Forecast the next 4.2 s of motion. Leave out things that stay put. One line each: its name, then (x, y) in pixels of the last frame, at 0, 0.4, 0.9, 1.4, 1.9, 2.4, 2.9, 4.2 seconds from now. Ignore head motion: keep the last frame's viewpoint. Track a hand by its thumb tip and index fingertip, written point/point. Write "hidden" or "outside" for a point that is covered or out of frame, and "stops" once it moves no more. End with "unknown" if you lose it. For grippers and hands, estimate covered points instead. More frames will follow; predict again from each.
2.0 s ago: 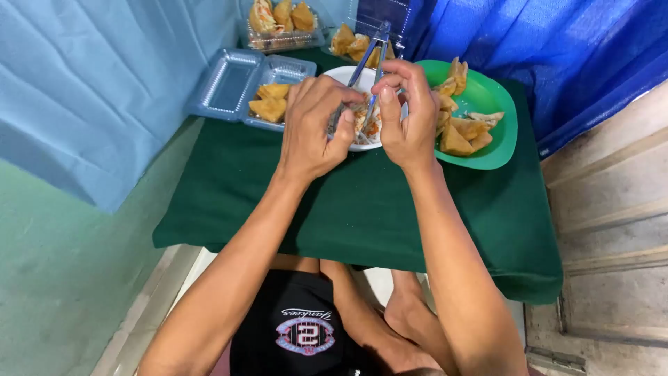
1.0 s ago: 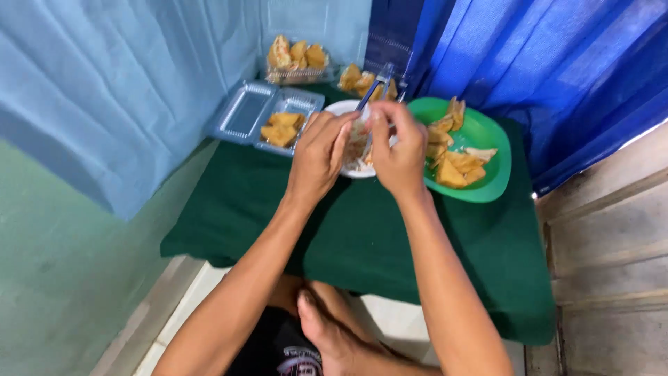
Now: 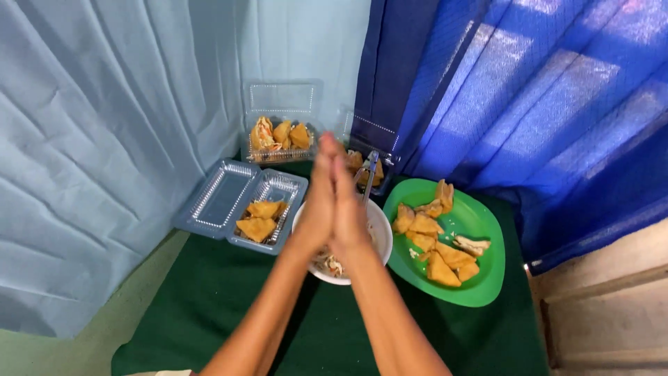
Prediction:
left hand: (330, 159)/(332, 133) (322, 152)/(316, 119) (313, 141)/(317, 187) (332, 156)/(343, 135) (325, 157)/(307, 184) (321, 155)/(307, 185) (308, 147)/(299, 173) (176, 228)/(181, 249)
right hand: (335, 160)/(328, 131) (326, 146)/(319, 124) (350, 147)/(348, 184) (358, 146)/(350, 160) (347, 152)/(340, 153) (337, 165)/(332, 156) (325, 172)/(323, 160) (395, 177)/(401, 178)

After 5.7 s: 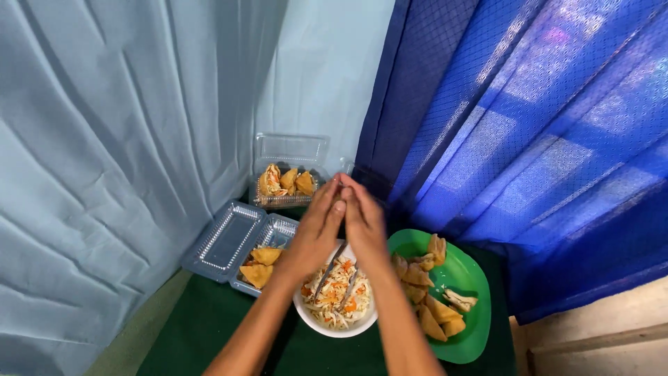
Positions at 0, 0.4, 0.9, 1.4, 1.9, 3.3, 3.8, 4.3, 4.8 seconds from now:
left hand: (337, 199)/(338, 175) (345, 200)/(349, 196) (308, 233)/(312, 240) (304, 262)/(299, 261) (316, 227)/(330, 221) (370, 224)/(366, 192) (372, 223)/(368, 186) (329, 204)/(338, 214) (331, 208)/(334, 248)
right hand: (348, 192)/(341, 176) (330, 202)/(328, 173) (354, 226)/(354, 233) (369, 250)/(367, 243) (380, 223)/(374, 221) (369, 210)/(347, 200) (380, 214)/(360, 187) (381, 210)/(371, 206) (396, 205)/(391, 217)

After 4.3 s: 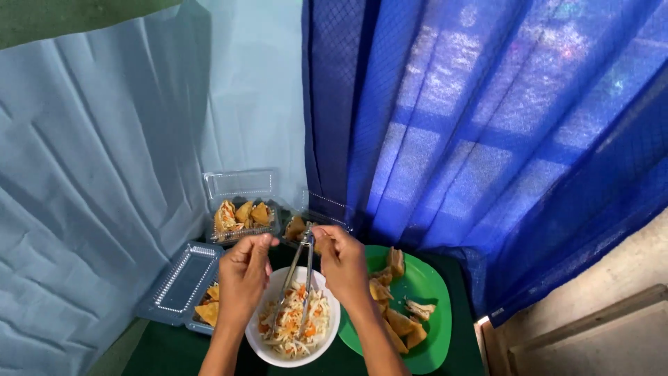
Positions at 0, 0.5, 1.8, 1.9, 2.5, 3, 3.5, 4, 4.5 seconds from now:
dark blue curtain: (470, 131) (470, 131) (470, 131) (470, 131) (470, 131) (470, 131) (461, 118) (444, 120) (473, 149)
left hand: (266, 238)/(277, 247) (267, 243)/(276, 282) (284, 240)/(293, 226) (282, 242)/(292, 229) (274, 246)/(284, 230) (271, 248)/(283, 230) (271, 243)/(282, 231) (273, 242)/(283, 231) (313, 247)/(319, 216)
right hand: (320, 238)/(312, 235) (329, 232)/(328, 244) (324, 230)/(320, 213) (310, 213)/(308, 194) (324, 194)/(327, 164) (349, 166)/(383, 154) (397, 181)/(405, 179) (344, 170)/(359, 173) (319, 218)/(320, 197)

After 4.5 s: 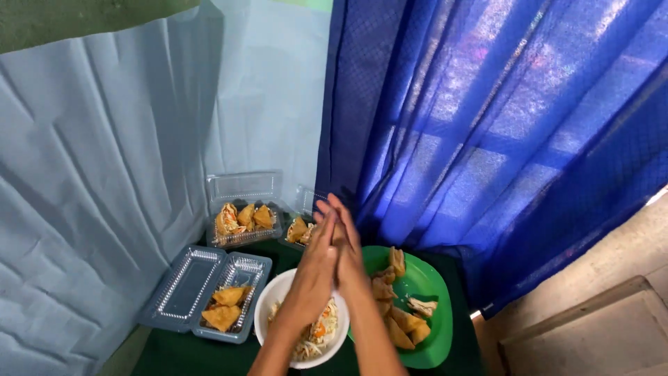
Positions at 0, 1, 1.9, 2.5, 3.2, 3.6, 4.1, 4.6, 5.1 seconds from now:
slit fried tofu triangle: (397, 261) (397, 261) (397, 261) (397, 261) (397, 261) (406, 256) (347, 273) (265, 282) (254, 278)
left hand: (327, 246)/(330, 216) (322, 264)/(321, 230) (280, 268)/(287, 312) (295, 297)/(313, 269) (332, 291)/(350, 278) (328, 290)/(345, 279) (340, 325)/(329, 263) (277, 301)/(269, 262) (256, 302)/(255, 262)
right hand: (328, 218)/(327, 198) (322, 267)/(314, 246) (334, 262)/(338, 304) (396, 260)/(393, 253) (423, 274)/(423, 268) (421, 262)/(418, 261) (351, 280)/(348, 278) (320, 259)/(331, 256) (307, 258)/(315, 259)

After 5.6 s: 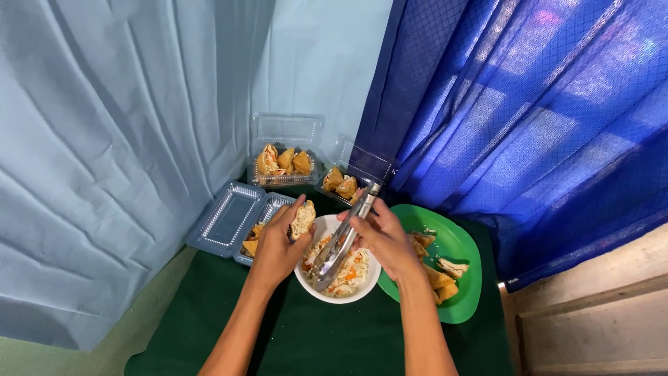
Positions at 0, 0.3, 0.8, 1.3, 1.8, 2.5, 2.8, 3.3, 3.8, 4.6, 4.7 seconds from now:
metal tongs: (345, 235) (382, 220) (389, 215) (405, 214) (401, 221) (410, 231) (389, 236) (385, 238) (360, 228) (356, 238) (365, 236)
slit fried tofu triangle: (303, 219) (304, 221) (311, 213) (339, 210) (344, 207) (328, 208) (332, 212) (314, 213) (320, 210) (322, 217) (322, 218)
left hand: (311, 233)/(305, 196) (308, 236)/(307, 196) (313, 229)/(311, 201) (337, 227)/(341, 203) (341, 227)/(340, 192) (321, 215)/(320, 201) (325, 219)/(322, 209) (308, 208)/(304, 208) (318, 199)/(315, 197) (323, 203)/(318, 207) (322, 203)/(318, 208)
right hand: (353, 217)/(357, 200) (400, 212)/(404, 198) (406, 222)/(417, 213) (424, 226)/(435, 222) (419, 228)/(436, 220) (412, 230)/(425, 217) (386, 233)/(402, 218) (386, 231)/(406, 218) (353, 220)/(373, 198) (350, 229)/(363, 213) (359, 226)/(373, 210)

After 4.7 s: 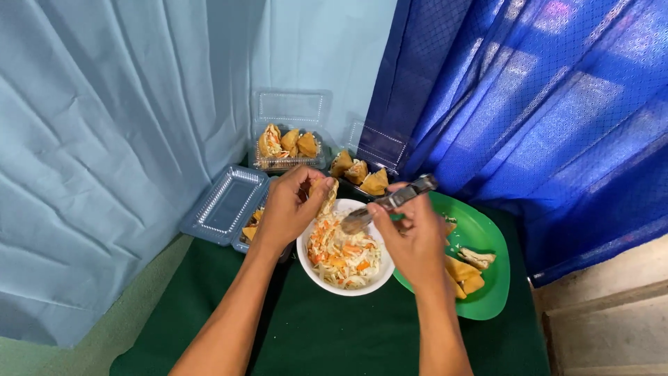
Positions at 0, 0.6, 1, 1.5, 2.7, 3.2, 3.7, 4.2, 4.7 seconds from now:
metal tongs: (388, 204) (391, 216) (355, 236) (380, 221) (365, 229) (390, 217) (373, 223) (407, 215) (376, 221)
left hand: (329, 183)/(324, 189) (328, 185)/(321, 192) (322, 182)/(316, 192) (322, 182)/(316, 192) (319, 182)/(315, 191) stops
right hand: (372, 209)/(389, 190) (374, 224)/(389, 203) (340, 248)/(352, 218) (371, 226)/(383, 198) (351, 244)/(355, 226) (380, 228)/(393, 203) (360, 231)/(372, 208) (396, 215)/(410, 201) (365, 230)/(377, 208)

